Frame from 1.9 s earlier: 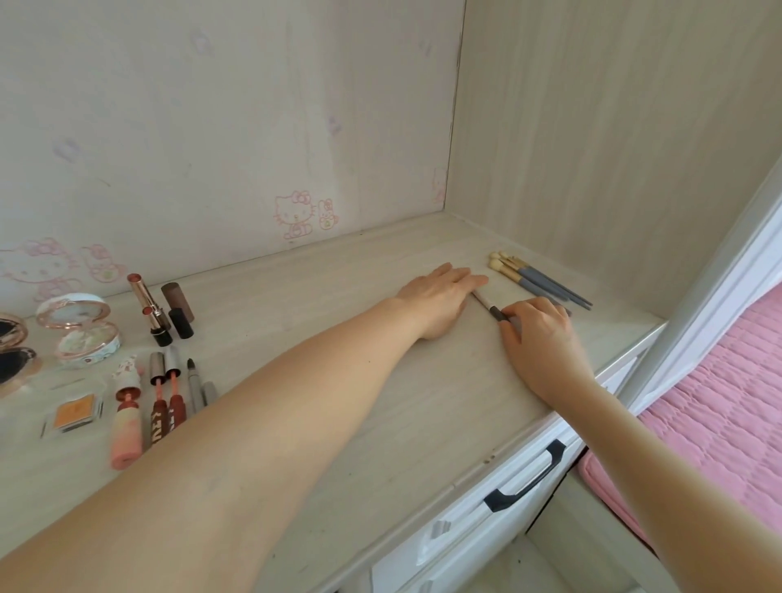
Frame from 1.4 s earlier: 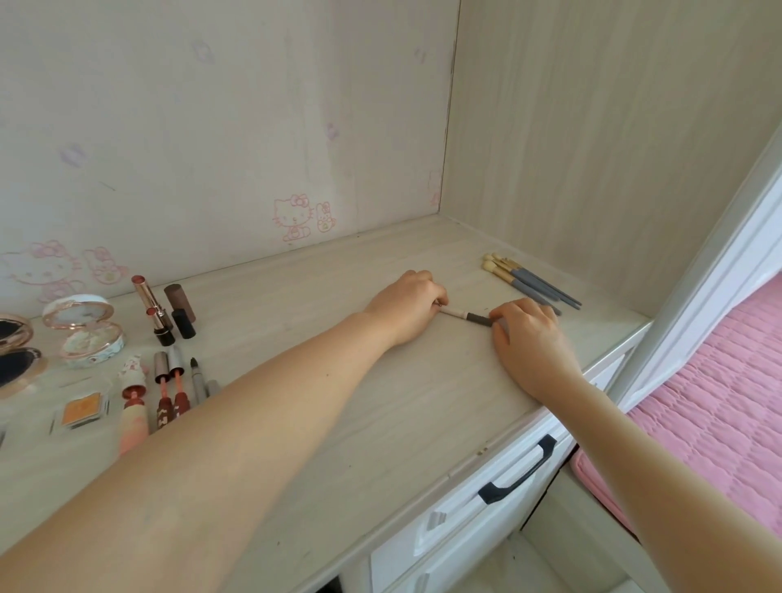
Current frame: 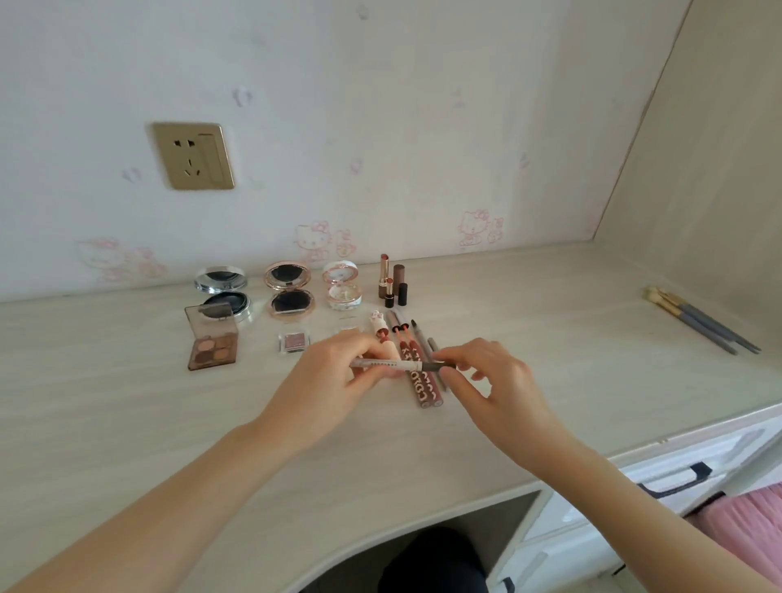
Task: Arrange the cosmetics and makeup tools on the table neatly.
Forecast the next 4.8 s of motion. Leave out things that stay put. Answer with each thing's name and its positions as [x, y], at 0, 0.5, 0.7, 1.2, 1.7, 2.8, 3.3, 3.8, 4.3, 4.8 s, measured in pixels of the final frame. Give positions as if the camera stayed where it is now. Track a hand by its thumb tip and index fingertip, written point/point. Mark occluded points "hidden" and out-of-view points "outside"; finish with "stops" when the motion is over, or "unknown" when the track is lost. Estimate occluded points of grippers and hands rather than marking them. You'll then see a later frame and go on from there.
white eyeliner pen: [389, 364] [344, 394] hidden hidden hidden [337, 372] [420, 368] [473, 349] [469, 364] [465, 380]
dark gray eyeliner cap: [434, 366] [363, 392] [369, 394] [360, 400] [352, 403] hidden [478, 366] [507, 367] [502, 373] [497, 381]
left hand: [395, 370]/[393, 365] [342, 396]/[339, 397] [343, 391]/[338, 397] [355, 399]/[335, 404] [359, 406]/[322, 420] [340, 384]/[345, 357] [429, 385]/[435, 365] [486, 386]/[480, 376] [484, 373]/[478, 382] [472, 409]/[481, 394]
right hand: [443, 373]/[430, 358] [375, 387]/[369, 385] [380, 392]/[375, 387] [380, 395]/[368, 388] [379, 400]/[364, 391] [424, 387]/[420, 347] [473, 381]/[470, 353] [500, 379]/[498, 357] [496, 381]/[491, 362] [507, 388]/[492, 365]

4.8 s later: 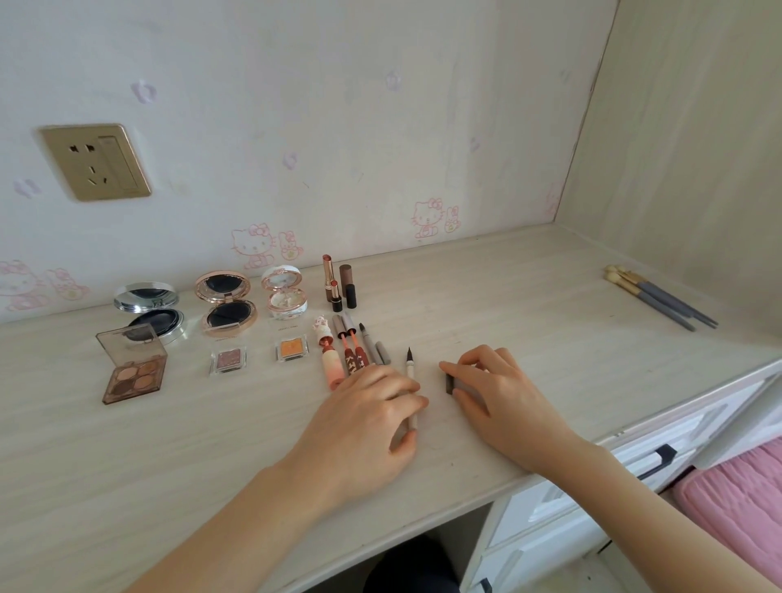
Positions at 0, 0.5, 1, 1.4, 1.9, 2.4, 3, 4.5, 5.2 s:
white eyeliner pen: [412, 386] [401, 352] [392, 343] [389, 340] [395, 351] stops
dark gray eyeliner cap: [450, 383] [425, 364] [403, 348] stops
pair of thick blue-and-gold makeup brushes: [649, 301] [649, 301] [649, 301] [649, 301] [649, 301] [649, 301] [649, 301] [603, 266] [610, 277]
bunch of thin blue-and-gold makeup brushes: [668, 298] [668, 298] [668, 298] [668, 298] [668, 298] [668, 298] [668, 298] [660, 276] [655, 279]
left hand: [416, 420]/[429, 401] [424, 412]/[421, 404] [415, 400]/[410, 395] [408, 386]/[404, 387] [436, 385]/[438, 376] [532, 350]/[543, 340] [648, 319]/[640, 300] [641, 285]/[587, 276] [616, 287]/[601, 293]
right hand: [459, 390]/[443, 367] [438, 362]/[420, 354] [419, 350]/[404, 344] [416, 350]/[401, 341] [465, 354]/[453, 342] [598, 346]/[587, 334] [691, 288]/[682, 285] [650, 291]/[665, 298] [664, 296]/[666, 305]

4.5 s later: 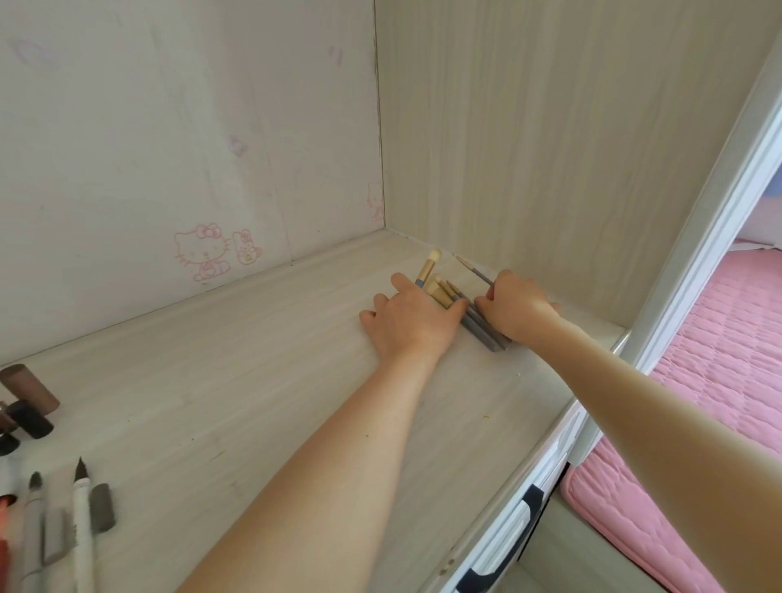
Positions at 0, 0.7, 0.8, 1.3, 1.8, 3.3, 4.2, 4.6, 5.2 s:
pair of thick blue-and-gold makeup brushes: [425, 276] [434, 289] [431, 287] [408, 267] [406, 284] outside outside outside outside
bunch of thin blue-and-gold makeup brushes: [484, 278] [479, 283] [481, 288] [481, 294] [468, 305] outside hidden hidden hidden
left hand: [466, 294]/[411, 293] [442, 300]/[427, 312] [436, 294]/[426, 310] [410, 269]/[408, 285] [408, 289]/[413, 303] outside outside outside outside
right hand: [481, 296]/[497, 300] [494, 299]/[498, 309] [497, 300]/[499, 300] [498, 311]/[504, 308] [481, 311]/[491, 311] outside outside unknown

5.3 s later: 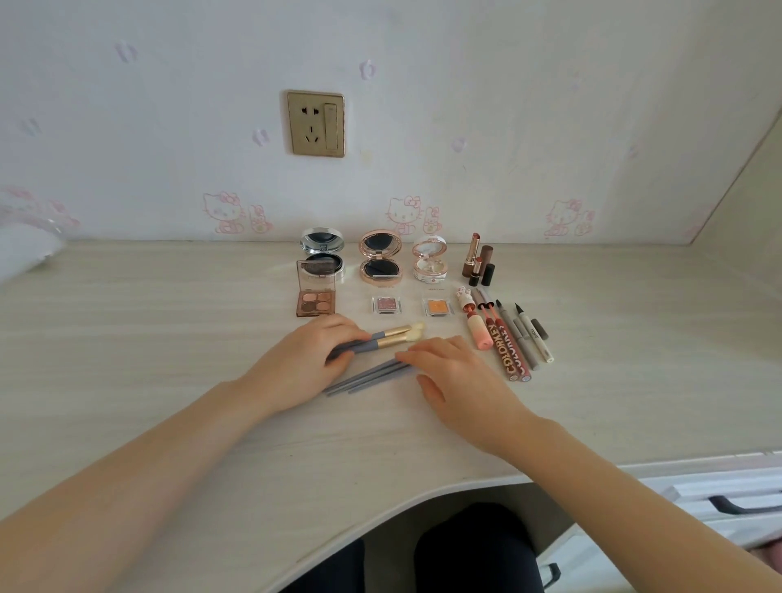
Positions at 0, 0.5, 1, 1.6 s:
bunch of thin blue-and-gold makeup brushes: [380, 373] [373, 364] [367, 362] [365, 363]
right hand: [424, 374]/[397, 351] [419, 380]/[391, 357] [399, 376]/[375, 365] [405, 368]/[378, 355]

